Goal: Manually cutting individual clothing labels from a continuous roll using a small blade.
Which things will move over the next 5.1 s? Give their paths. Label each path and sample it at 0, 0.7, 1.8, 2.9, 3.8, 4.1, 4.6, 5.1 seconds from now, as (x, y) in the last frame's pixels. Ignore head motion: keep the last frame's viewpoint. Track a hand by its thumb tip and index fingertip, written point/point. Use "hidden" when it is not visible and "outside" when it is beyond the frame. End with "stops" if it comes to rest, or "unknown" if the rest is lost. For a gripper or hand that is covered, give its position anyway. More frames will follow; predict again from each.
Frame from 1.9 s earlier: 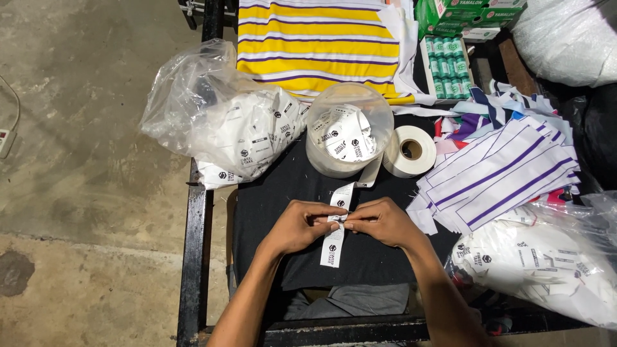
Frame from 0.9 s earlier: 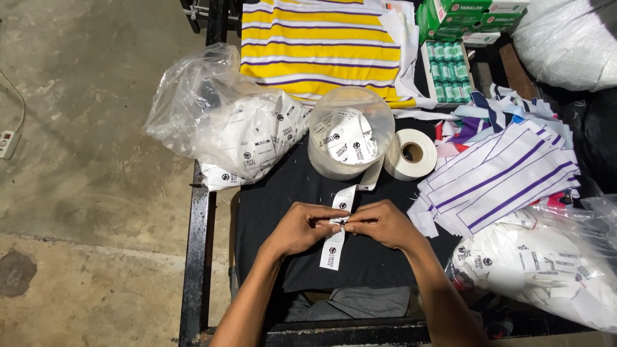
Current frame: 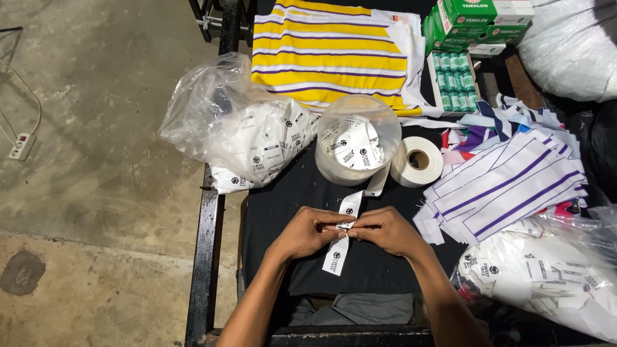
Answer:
small thread snips: (348, 228) (347, 227) (368, 221) (368, 218) (367, 218) (406, 193) (424, 196) (383, 199)
white label strip unwinding from a roll: (350, 206) (350, 206) (340, 193) (340, 193) (340, 193) (340, 193) (356, 201) (362, 208)
long white printed label: (336, 255) (335, 254) (319, 217) hidden hidden hidden hidden hidden
left hand: (343, 235)/(353, 218) (341, 235)/(353, 219) (314, 210)/(319, 189) (343, 137)/(355, 131) (376, 126)/(383, 120) (316, 158)/(319, 167) (339, 225)/(333, 226) (354, 242)/(350, 236)
right hand: (350, 231)/(345, 233) (349, 232)/(344, 231) (362, 228)/(357, 224) (361, 224)/(355, 222) (361, 223)/(356, 221) (391, 195)/(390, 183) (413, 182)/(409, 191) (363, 206)/(371, 213)

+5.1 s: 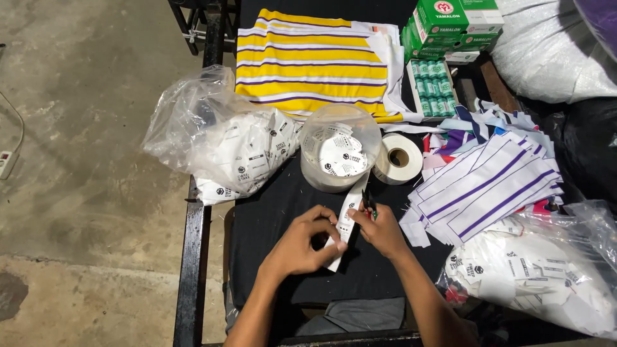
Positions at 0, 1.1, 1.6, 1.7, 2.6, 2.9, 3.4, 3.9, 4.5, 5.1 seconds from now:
small thread snips: (369, 204) (357, 224) (358, 227) (359, 227) (354, 222) stops
left hand: (341, 248)/(337, 242) (337, 229)/(339, 219) (346, 230)/(346, 220) (344, 230)/(346, 219) (343, 231)/(345, 209) stops
right hand: (350, 211)/(358, 218) (359, 223)/(348, 225) (360, 229)/(352, 231) (359, 229)/(350, 231) (355, 223)/(342, 218) stops

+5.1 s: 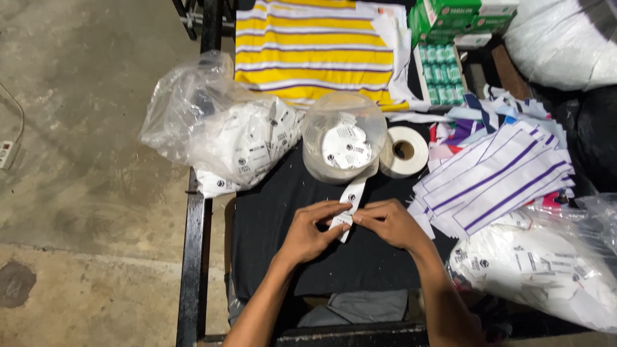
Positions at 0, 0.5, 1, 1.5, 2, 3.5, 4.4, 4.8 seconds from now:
small thread snips: (354, 216) (352, 217) (351, 216) (357, 212) (360, 215) (354, 219) (366, 200) (366, 200)
short white printed label: hidden hidden hidden (341, 225) (338, 227) (336, 233) (327, 192) (360, 134)
left hand: (348, 226)/(351, 206) (349, 228)/(353, 206) (348, 227)/(352, 204) (346, 229)/(348, 200) (341, 227)/(340, 215) (338, 223)/(338, 219) (320, 180)/(325, 176) (352, 122)/(359, 124)
right hand: (355, 218)/(342, 212) (353, 219)/(341, 214) (352, 217)/(340, 212) (360, 215)/(347, 211) (354, 221)/(343, 208) (345, 221)/(337, 210) (357, 204)/(351, 197) (356, 204)/(351, 195)

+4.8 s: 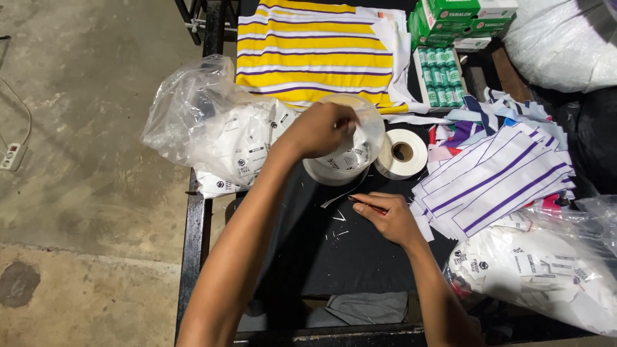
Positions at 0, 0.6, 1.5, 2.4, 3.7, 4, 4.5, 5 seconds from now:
small thread snips: (364, 202) (376, 206) (418, 188) (372, 207) (366, 212) stops
white label strip unwinding from a roll: (345, 194) (345, 194) (338, 199) (350, 213) stops
left hand: (350, 125)/(357, 127) (309, 166)/(322, 154) (331, 215)/(323, 221) (347, 221)/(336, 213) (342, 228)/(348, 197) stops
right hand: (354, 206)/(350, 197) (371, 205)/(360, 199) (402, 178)/(400, 177) (353, 208)/(351, 208) (371, 214)/(360, 210) (373, 215)/(361, 209) (370, 213)/(358, 211) (369, 213)/(356, 209)

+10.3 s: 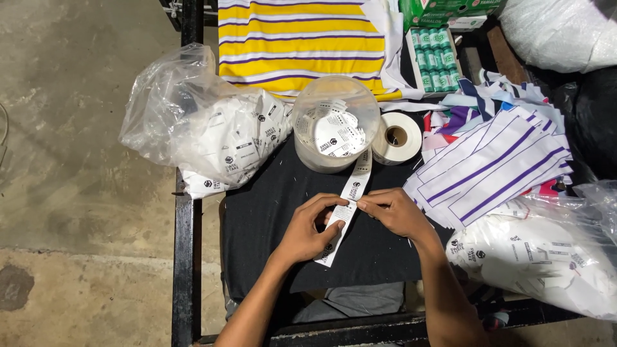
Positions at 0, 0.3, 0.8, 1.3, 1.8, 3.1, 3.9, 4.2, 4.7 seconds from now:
left hand: (341, 222)/(347, 202) (339, 220)/(346, 206) (341, 216)/(345, 205) (349, 213)/(339, 196) (347, 213)/(347, 210) (348, 207)/(349, 208) stops
right hand: (361, 202)/(347, 197) (360, 203)/(347, 198) (361, 205)/(348, 201) (361, 208)/(346, 201) (369, 212)/(357, 207) (361, 207)/(352, 210) (355, 205)/(350, 215) (353, 204)/(359, 223) (354, 203)/(362, 223)

